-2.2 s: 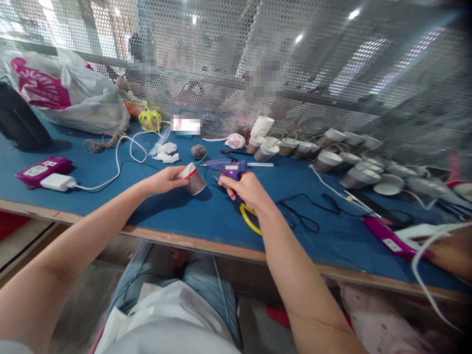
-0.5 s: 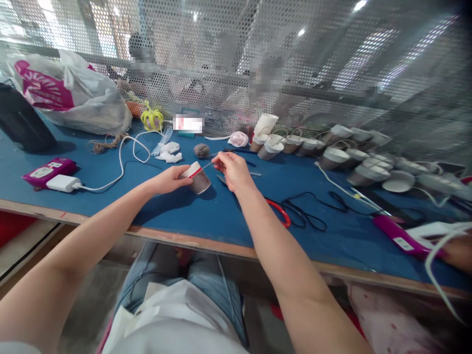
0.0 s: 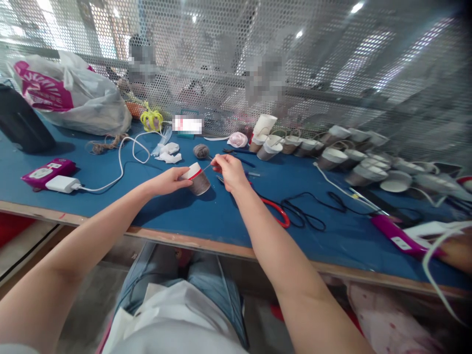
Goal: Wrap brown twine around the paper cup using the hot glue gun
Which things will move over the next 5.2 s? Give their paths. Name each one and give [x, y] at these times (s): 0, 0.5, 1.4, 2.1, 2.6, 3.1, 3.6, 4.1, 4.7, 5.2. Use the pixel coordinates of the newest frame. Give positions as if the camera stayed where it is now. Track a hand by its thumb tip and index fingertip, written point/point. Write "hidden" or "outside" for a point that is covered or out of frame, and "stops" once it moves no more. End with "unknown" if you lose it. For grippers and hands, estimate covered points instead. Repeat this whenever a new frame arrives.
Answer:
twine-wrapped paper cup with red stripe: [198, 180] [198, 180] [196, 181] [193, 181] [196, 181] [196, 179] [196, 181] [196, 181] [198, 187] [199, 189]
left hand: [194, 182]/[192, 183] [192, 186]/[195, 183] [191, 188]/[195, 185] [199, 187]/[193, 184] [196, 187]/[195, 183] [197, 184]/[196, 179] [197, 187]/[197, 182] [196, 187]/[195, 183] [198, 190]/[199, 186] [198, 193]/[201, 190]
right hand: [215, 155]/[214, 162] [209, 160]/[209, 167] [201, 161]/[201, 168] [200, 164]/[199, 170] [206, 158]/[207, 165] [207, 160]/[208, 167] [204, 162]/[205, 170] [203, 163]/[204, 170] [206, 152]/[197, 159] [210, 146]/[201, 156]

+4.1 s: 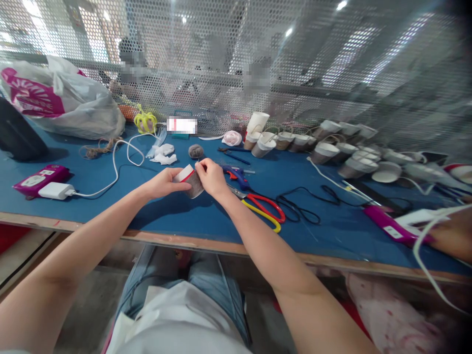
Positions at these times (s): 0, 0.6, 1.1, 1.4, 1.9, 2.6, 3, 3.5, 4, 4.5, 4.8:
twine-wrapped paper cup with red stripe: [191, 181] [194, 187] [195, 189] [197, 191] [196, 185] [195, 184] [192, 182] stops
blue hot glue gun: [236, 174] [236, 174] [236, 174] [236, 174] [236, 174] [237, 157] [218, 172] [213, 177] [215, 175] stops
brown twine: [196, 152] [196, 151] [194, 150] [184, 166] [193, 153] stops
left hand: [191, 187]/[190, 183] [193, 190]/[195, 186] [193, 193]/[196, 190] [195, 195]/[197, 192] [195, 191]/[196, 188] [193, 190]/[194, 187] [191, 186]/[192, 182] stops
right hand: [197, 163]/[199, 170] [199, 152]/[191, 160] [203, 146]/[195, 157] [178, 135]/[171, 149] unknown

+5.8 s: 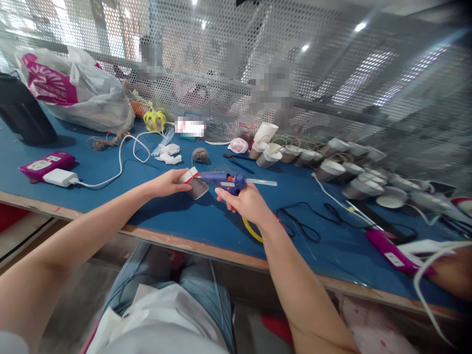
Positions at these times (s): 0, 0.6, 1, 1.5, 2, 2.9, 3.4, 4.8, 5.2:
blue hot glue gun: [226, 181] [230, 178] [229, 179] [226, 183] [227, 181] [238, 172] [232, 175] hidden [247, 182]
right hand: [218, 189]/[221, 201] [220, 186]/[224, 199] [220, 187]/[223, 200] [217, 190]/[221, 202] [217, 189]/[222, 202] [228, 182]/[232, 185] [230, 174]/[233, 176] [213, 167]/[213, 170] [211, 170]/[212, 174]

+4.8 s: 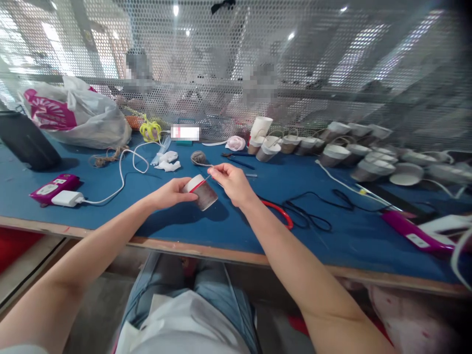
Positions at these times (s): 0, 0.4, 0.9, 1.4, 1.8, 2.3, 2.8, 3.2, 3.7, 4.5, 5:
twine-wrapped paper cup with red stripe: [201, 193] [203, 192] [203, 192] [203, 192] [197, 192] [199, 191] [199, 191] [197, 191] [203, 191] [195, 186] [193, 185]
blue hot glue gun: hidden [243, 181] [243, 181] [243, 181] [243, 181] [243, 181] [243, 181] [243, 181] [230, 174] [236, 165] [220, 174]
left hand: [198, 197]/[199, 191] [198, 198]/[199, 191] [199, 199]/[199, 192] [198, 201]/[200, 192] [201, 194]/[201, 192] [199, 195]/[200, 192] [200, 196]/[200, 191] [200, 191]/[202, 190] [200, 194]/[201, 192] [194, 186]/[196, 184] [192, 184]/[194, 182]
right hand: [209, 170]/[211, 172] [208, 173]/[210, 177] [207, 175]/[210, 180] [207, 175]/[209, 181] [203, 179]/[204, 182] [207, 175]/[208, 180] [206, 176]/[207, 181] [203, 179]/[202, 181] [233, 176]/[238, 174] [229, 176]/[229, 177] [214, 185]/[216, 192]

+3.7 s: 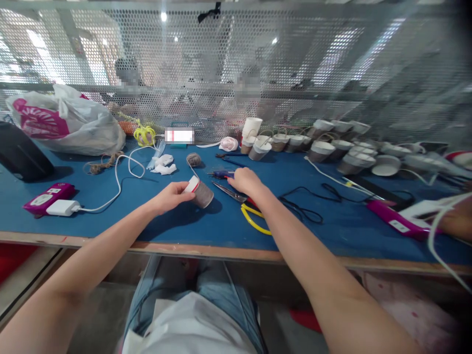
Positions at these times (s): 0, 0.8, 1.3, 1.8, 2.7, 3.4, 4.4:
twine-wrapped paper cup with red stripe: [200, 193] [192, 188] stops
blue hot glue gun: [225, 175] [231, 166] [216, 175] [214, 177] [213, 179] [218, 176] [219, 175]
left hand: [198, 196]/[199, 194] [192, 188]/[193, 187] [189, 187]/[191, 184] stops
right hand: [228, 177]/[233, 175] [224, 177]/[224, 178] [210, 187]/[213, 193] [211, 189]/[215, 196] [212, 190]/[217, 198] [215, 188]/[219, 194] [216, 187]/[220, 194]

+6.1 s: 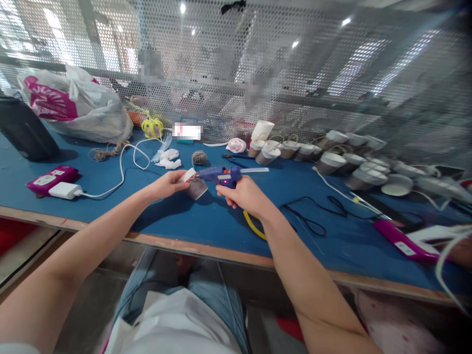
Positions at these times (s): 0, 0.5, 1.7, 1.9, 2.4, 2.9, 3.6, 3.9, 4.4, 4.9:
blue hot glue gun: [223, 176] [239, 166] hidden hidden hidden [245, 179] stops
left hand: [192, 185]/[197, 180] [193, 185]/[197, 181] [197, 191]/[202, 185] [196, 189]/[200, 186] [196, 189]/[199, 185] [196, 188]/[200, 184] [197, 189]/[200, 184] [195, 186]/[198, 182] [195, 189]/[199, 185] [198, 195]/[198, 191]
right hand: [218, 188]/[221, 196] [232, 173]/[234, 175] [218, 161]/[220, 168] [219, 159]/[222, 168] [216, 162]/[219, 172] [212, 168]/[214, 175] [208, 172]/[211, 178] [211, 170]/[213, 176] [208, 172]/[210, 179] [210, 172]/[208, 180]

